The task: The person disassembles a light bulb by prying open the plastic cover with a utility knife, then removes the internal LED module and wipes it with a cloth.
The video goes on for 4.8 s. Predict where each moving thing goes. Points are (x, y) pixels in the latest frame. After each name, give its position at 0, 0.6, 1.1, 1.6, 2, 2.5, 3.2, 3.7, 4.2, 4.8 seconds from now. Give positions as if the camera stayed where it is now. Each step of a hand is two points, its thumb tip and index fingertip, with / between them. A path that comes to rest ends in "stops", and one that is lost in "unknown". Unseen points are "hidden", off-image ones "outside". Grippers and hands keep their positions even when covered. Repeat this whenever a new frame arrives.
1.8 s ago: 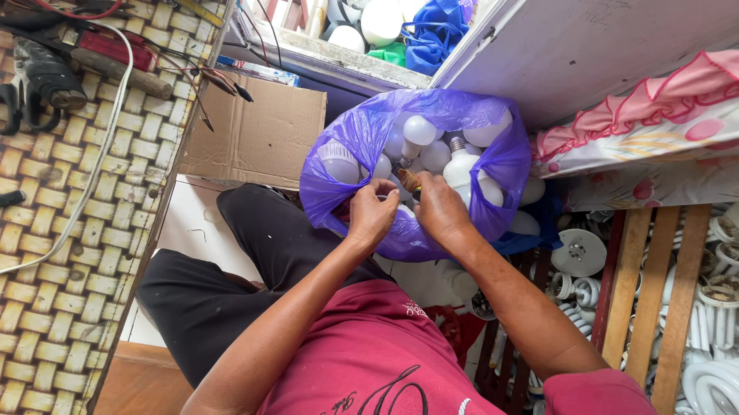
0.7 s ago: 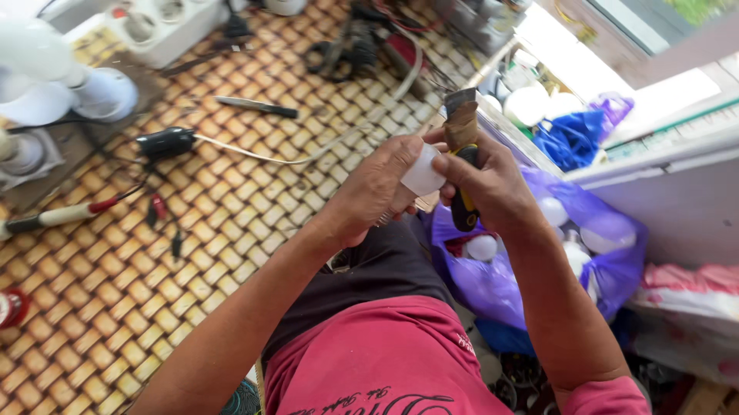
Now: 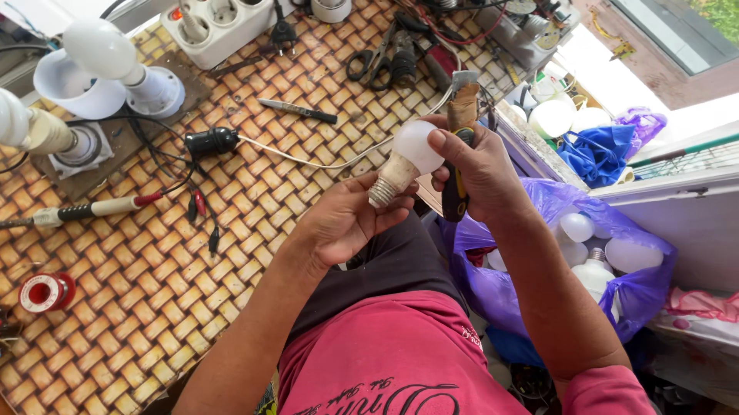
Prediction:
white LED bulb with stained base: (406, 160) (408, 154) (426, 132) (414, 139) (360, 130) (347, 139) (351, 139) (332, 143) (327, 144) (322, 155)
black and yellow utility knife: (460, 144) (464, 149) (481, 136) (462, 125) (420, 121) (376, 117) (394, 114) (385, 122) (384, 121) (356, 159)
left hand: (388, 182)/(405, 174) (407, 180)/(411, 174) (408, 229)/(409, 235) (414, 195)/(395, 163) (387, 149)/(358, 94) (345, 116)/(343, 113) (358, 121)/(341, 109) (324, 109)/(340, 118) (321, 111)/(341, 124) (307, 109)/(328, 125)
right hand: (432, 135)/(427, 121) (439, 138)/(432, 130) (459, 114)/(454, 112) (426, 131)/(439, 104) (407, 93)/(403, 91) (369, 138)/(382, 107) (397, 134)/(391, 137) (382, 142)/(390, 108) (381, 132)/(381, 114) (352, 161)/(343, 147)

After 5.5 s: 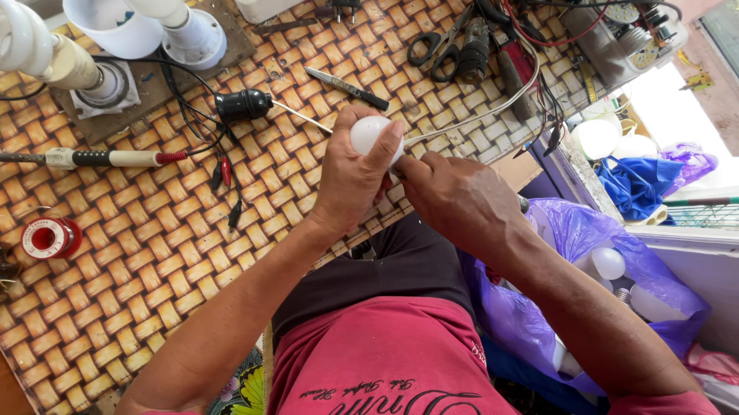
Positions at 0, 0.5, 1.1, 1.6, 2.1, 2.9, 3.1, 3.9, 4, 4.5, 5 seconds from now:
white LED bulb with stained base: (376, 143) (382, 134) (391, 132) (384, 124) (379, 122) (372, 123) (376, 122) (391, 127) (390, 136) (390, 134) (388, 124)
black and yellow utility knife: (402, 173) (407, 163) (415, 158) (407, 154) (398, 157) (415, 150) (410, 143) (413, 155) (417, 159) (412, 161) (412, 153)
left hand: (390, 121)/(381, 120) (395, 118)/(391, 116) (395, 128)/(395, 110) (387, 124)/(378, 90) (385, 126)/(362, 88) (364, 106)/(375, 109) (367, 105)/(377, 106) (368, 110)/(381, 93) (388, 111)/(405, 101) (390, 121)/(397, 107) (398, 129)/(385, 93)
right hand: (401, 182)/(400, 164) (408, 169)/(410, 152) (413, 162)/(414, 146) (407, 161)/(409, 146) (399, 162)/(402, 144) (408, 159)/(412, 149) (399, 150)/(406, 139) (410, 168)/(414, 149) (414, 168)/(418, 155) (410, 169)/(416, 154) (408, 163)/(412, 147)

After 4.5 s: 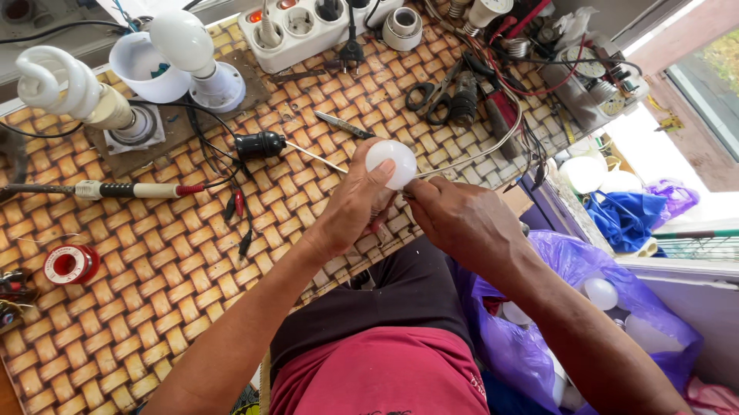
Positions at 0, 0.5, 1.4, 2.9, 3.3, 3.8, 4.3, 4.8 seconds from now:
white LED bulb with stained base: (389, 169) (388, 161) (371, 154) (375, 158) (371, 156) (383, 164) (385, 166) (367, 157)
black and yellow utility knife: (409, 194) (410, 186) (405, 180) (391, 189) (391, 190) (403, 186) (403, 192) (387, 188)
left hand: (390, 158)/(395, 146) (396, 166)/(384, 134) (369, 145)/(368, 129) (388, 158)/(369, 135) (380, 154)/(348, 130) (381, 154)/(376, 139) (393, 161)/(387, 149) (382, 155)/(358, 138)
right hand: (407, 201)/(413, 187) (405, 195)/(409, 181) (402, 181)/(407, 172) (388, 197)/(395, 184) (389, 191)/(394, 177) (404, 192)/(409, 182) (401, 195)/(403, 186) (387, 193)/(393, 183)

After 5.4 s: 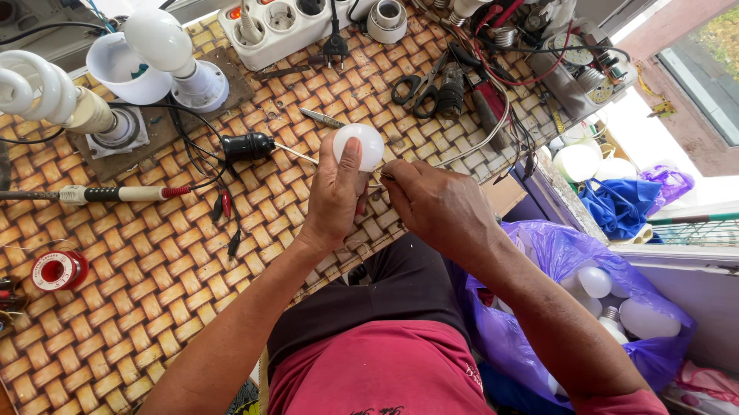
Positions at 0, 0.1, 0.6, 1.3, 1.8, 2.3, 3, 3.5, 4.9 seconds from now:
white LED bulb with stained base: (358, 152) (353, 147) (364, 151) (369, 159) (369, 158) (371, 158) (327, 133) (332, 154) (333, 159)
black and yellow utility knife: (386, 176) (396, 174) (451, 160) (451, 160) (451, 160) (451, 160) (392, 138) (375, 155) (364, 170)
left hand: (347, 140)/(358, 139) (348, 136)/(351, 130) (381, 163)/(360, 160) (379, 183)/(355, 180) (383, 187)/(360, 179) (388, 186)/(362, 176) (326, 126)/(322, 101) (327, 121)/(340, 128) (322, 119)/(352, 144)
right hand: (384, 180)/(387, 166) (382, 177)/(383, 163) (352, 159)/(361, 104) (358, 147)/(355, 133) (361, 142)/(353, 133) (363, 138)/(353, 131) (398, 157)/(399, 124) (379, 164)/(370, 145) (358, 170)/(350, 157)

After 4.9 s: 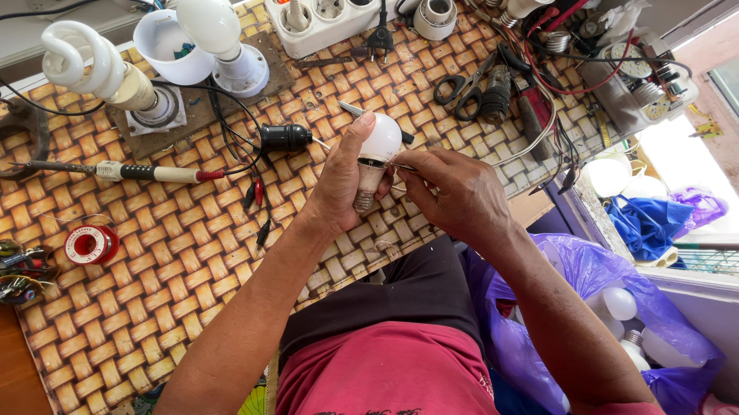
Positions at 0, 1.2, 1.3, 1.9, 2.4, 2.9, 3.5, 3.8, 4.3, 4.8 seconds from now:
white LED bulb with stained base: (374, 154) (389, 157) (391, 158) (395, 147) (392, 143) (392, 142) (382, 142) (397, 141) (389, 143) (403, 153)
black and yellow utility knife: (406, 168) (413, 173) (413, 175) (417, 171) (413, 170) (412, 170) (405, 166) (414, 172) (407, 173) (427, 184)
left hand: (369, 112)/(394, 141) (391, 120)/(413, 140) (400, 126)/(406, 141) (410, 135)/(399, 131) (404, 132)/(396, 130) (402, 132)/(396, 122) (376, 130)/(376, 122) (407, 138)/(390, 120) (398, 145)/(373, 115) (405, 146)/(400, 128)
right hand: (400, 168)/(393, 154) (415, 180)/(406, 156) (415, 182)/(408, 159) (417, 177)/(409, 154) (416, 176)/(405, 150) (419, 176)/(405, 151) (428, 177)/(413, 155) (430, 174)/(417, 149) (420, 185)/(417, 174) (430, 185)/(430, 167)

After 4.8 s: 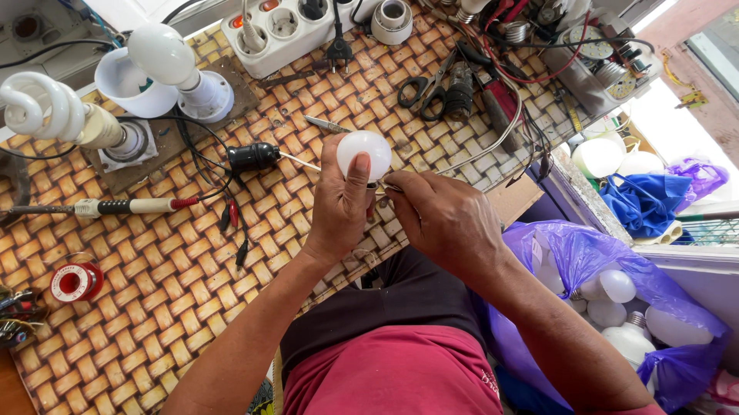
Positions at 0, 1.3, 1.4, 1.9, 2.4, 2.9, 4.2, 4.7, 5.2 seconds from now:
white LED bulb with stained base: (364, 160) (369, 155) (365, 153) (351, 152) (341, 148) (357, 144) (374, 144) (373, 142) (350, 137)
black and yellow utility knife: (390, 188) (389, 186) (381, 183) (470, 238) (425, 153) (463, 173) hidden hidden (400, 142)
left hand: (361, 154)/(360, 136) (369, 150)/(371, 140) (365, 150)/(364, 137) (372, 149)/(332, 121) (324, 121)/(337, 115) (358, 145)/(360, 121) (383, 165)/(350, 141) (385, 163)/(349, 134) (337, 131)/(346, 121)
right hand: (393, 189)/(391, 171) (388, 187)/(390, 173) (384, 188)/(390, 175) (382, 187)/(384, 191) (378, 143)/(382, 113) (362, 133)/(357, 103) (401, 142)/(382, 103) (407, 131)/(386, 99) (383, 138)/(394, 100)

